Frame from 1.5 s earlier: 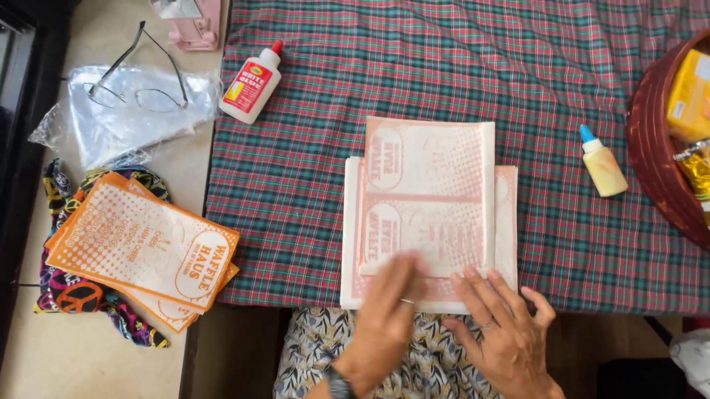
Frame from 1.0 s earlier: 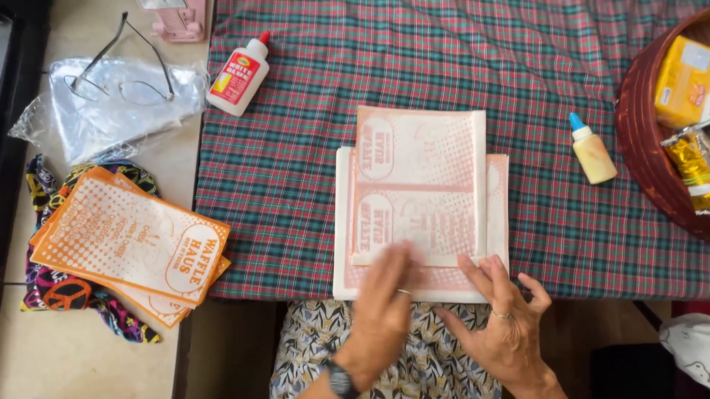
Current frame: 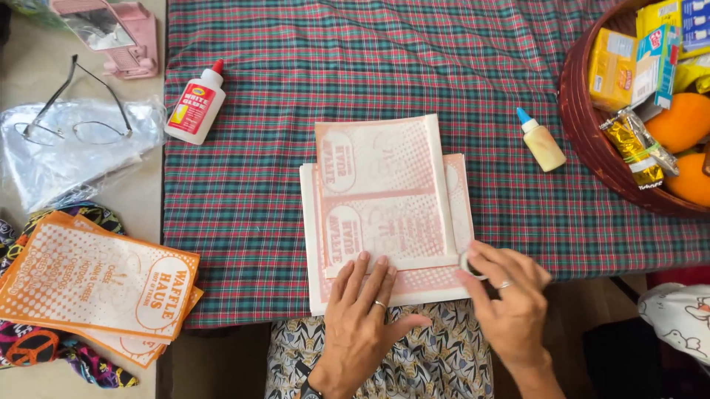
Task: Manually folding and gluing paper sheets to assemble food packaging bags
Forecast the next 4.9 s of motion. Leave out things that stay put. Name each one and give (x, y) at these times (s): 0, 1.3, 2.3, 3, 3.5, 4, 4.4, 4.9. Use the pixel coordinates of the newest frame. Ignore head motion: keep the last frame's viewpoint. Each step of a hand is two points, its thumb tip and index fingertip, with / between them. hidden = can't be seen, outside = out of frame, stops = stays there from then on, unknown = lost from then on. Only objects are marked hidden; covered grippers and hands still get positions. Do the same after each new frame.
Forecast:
small round white jar with dark lid: (472, 264) (497, 199) hidden hidden (452, 213) stops
bunch of folded orange Waffle Haus bag sheets: (384, 195) (359, 214) (355, 237) (354, 227) (357, 250) (370, 253) (402, 235) (377, 208)
left hand: (432, 319)/(392, 268) (420, 295)/(420, 292) (361, 206)/(367, 183) (347, 192)/(349, 189) (350, 197)/(350, 189) (363, 210)/(363, 194) (370, 208)/(368, 204) (343, 283)/(356, 268)
right hand: (457, 271)/(467, 254) (478, 205)/(494, 197) (412, 228)/(406, 206) (410, 250)/(407, 236) (433, 255)/(438, 239) (442, 248)/(448, 227) (450, 236)/(452, 221) (411, 276)/(407, 271)

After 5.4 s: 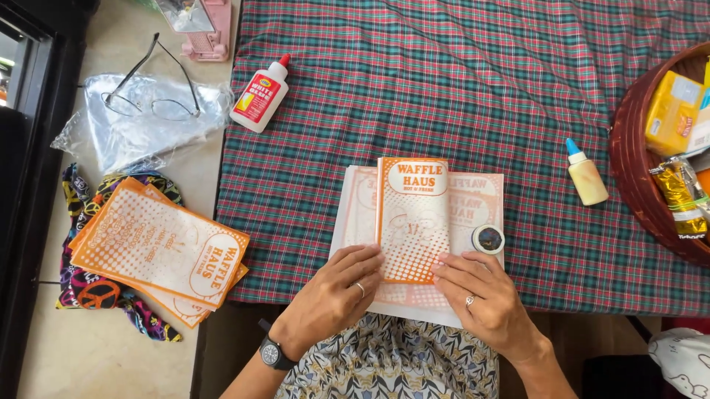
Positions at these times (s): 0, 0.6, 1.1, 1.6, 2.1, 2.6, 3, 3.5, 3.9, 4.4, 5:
small round white jar with dark lid: (488, 239) (488, 239) (488, 239) (487, 237) (488, 254) (489, 272) (445, 272) (437, 230) (496, 278) (453, 285) (549, 221)
bunch of folded orange Waffle Haus bag sheets: (414, 222) (412, 219) (412, 220) (414, 221) (413, 220) (414, 223) (419, 231) (415, 231) (422, 228) (419, 232) (425, 235)
left hand: (382, 288)/(385, 274) (377, 276)/(382, 264) (377, 269)/(386, 257) (381, 270)/(392, 253) (377, 269)/(390, 255) (378, 268)/(392, 254) (383, 279)/(399, 265) (386, 280)/(396, 256) (386, 280)/(395, 249) (386, 276)/(402, 267) (412, 299)/(405, 276)
right hand: (438, 285)/(432, 281) (437, 283)/(431, 280) (438, 286)/(432, 282) (477, 249)/(479, 238) (426, 283)/(431, 268) (468, 276)/(479, 260) (427, 279)/(437, 259) (420, 232)/(430, 216) (469, 287)/(477, 271) (445, 287)/(453, 269) (529, 207)/(540, 206)

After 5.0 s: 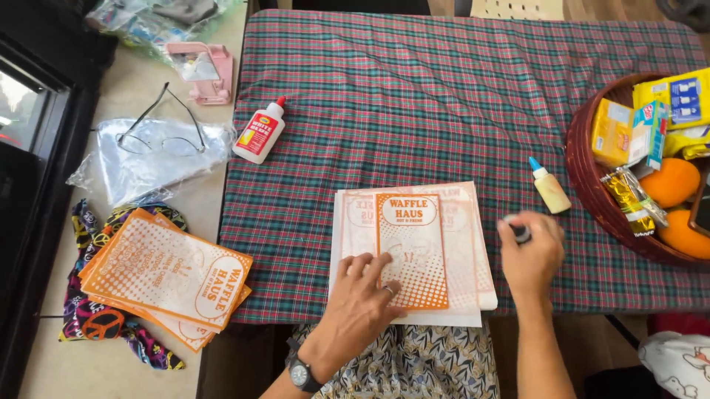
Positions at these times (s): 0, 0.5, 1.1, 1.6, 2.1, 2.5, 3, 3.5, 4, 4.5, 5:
bunch of folded orange Waffle Haus bag sheets: (412, 252) (413, 249) (385, 284) (388, 284) (251, 266) (361, 292) (365, 281) (316, 290) (386, 290) (261, 286) (378, 293)
left hand: (405, 312)/(396, 291) (384, 288)/(390, 279) (335, 267)/(339, 275) (323, 262)/(333, 273) (184, 264)/(193, 287) (287, 262)/(291, 273) (275, 255)/(283, 268) (240, 267)/(245, 283) (297, 260)/(310, 262) (187, 274)/(196, 282) (298, 263)/(311, 263)
right hand: (500, 221)/(509, 219) (489, 232)/(490, 200) (458, 235)/(418, 231) (443, 257)/(451, 239) (467, 248)/(464, 245) (444, 260)/(440, 242) (459, 252)/(463, 237) (449, 262)/(438, 255) (453, 261)/(459, 237) (454, 260)/(433, 257) (437, 263)/(443, 239)

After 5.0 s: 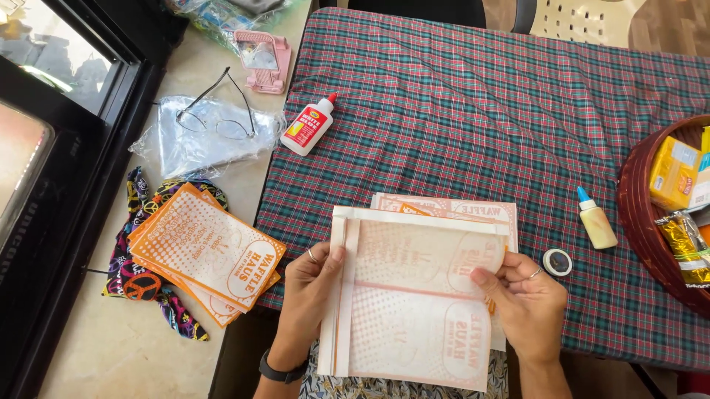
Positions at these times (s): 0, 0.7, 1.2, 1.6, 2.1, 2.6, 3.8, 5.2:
bunch of folded orange Waffle Haus bag sheets: (413, 294) (297, 257) (332, 267) (395, 277) (264, 251) (452, 268) (447, 254) (447, 254)
left hand: (340, 252)/(352, 254) (227, 243)/(228, 255) (269, 244)/(277, 246) (331, 245)/(344, 244) (198, 240)/(206, 242) (394, 226)/(406, 226) (424, 256)/(423, 208) (423, 247)/(425, 211)
right hand: (477, 273)/(486, 251) (450, 250)/(443, 223) (402, 251)/(406, 208) (449, 250)/(457, 244) (507, 272)/(494, 266) (509, 261)/(522, 233) (436, 274)/(454, 228) (419, 279)/(424, 280)

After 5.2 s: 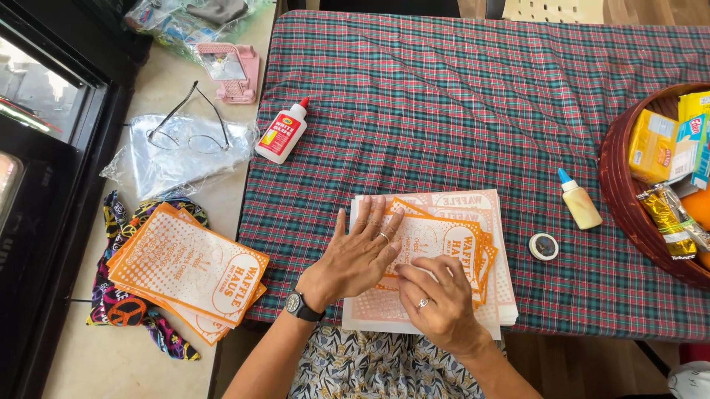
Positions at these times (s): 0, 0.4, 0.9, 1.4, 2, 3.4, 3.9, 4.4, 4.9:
bunch of folded orange Waffle Haus bag sheets: (427, 250) (427, 250) (427, 250) (427, 250) (427, 250) (428, 255) (440, 276) (443, 257) (194, 259)
left hand: (399, 245)/(400, 208) (398, 244)/(401, 208) (399, 248)/(403, 210) (411, 267)/(406, 213) (411, 279)/(380, 200) (385, 259)/(364, 205) (398, 276)/(390, 241) (381, 257)/(369, 224) (134, 265)/(131, 246)
right hand: (397, 278)/(400, 279) (381, 277)/(383, 272) (377, 285)/(378, 277) (448, 322)/(447, 288) (415, 278)/(457, 221) (455, 277)/(459, 237) (457, 297)/(480, 246) (477, 267)/(495, 253) (453, 264)/(455, 252)

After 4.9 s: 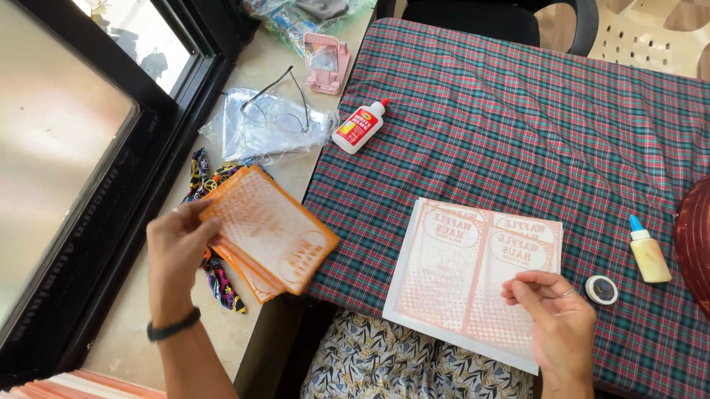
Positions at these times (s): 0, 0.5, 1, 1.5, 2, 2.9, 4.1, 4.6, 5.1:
bunch of folded orange Waffle Haus bag sheets: (270, 227) (266, 215) (284, 211) stops
stack of flat printed paper sheets: (478, 282) (478, 282) (478, 282) (478, 282) (486, 269) (487, 268) (524, 258) (527, 271) (524, 252)
left hand: (219, 221)/(219, 203) (208, 214)/(201, 185) (306, 207)/(281, 178) (294, 182)/(260, 141) (421, 330)/(420, 258) (434, 325)/(418, 259) (465, 257)/(452, 230) (476, 269)/(461, 235) (468, 255)/(463, 234)
right hand: (514, 288)/(518, 277) (539, 293)/(539, 287) (541, 298)/(542, 291) (480, 351)/(495, 313) (516, 352)/(546, 304) (520, 344)/(569, 313) (543, 293)/(575, 266) (547, 282)/(569, 266) (544, 288)/(582, 265)

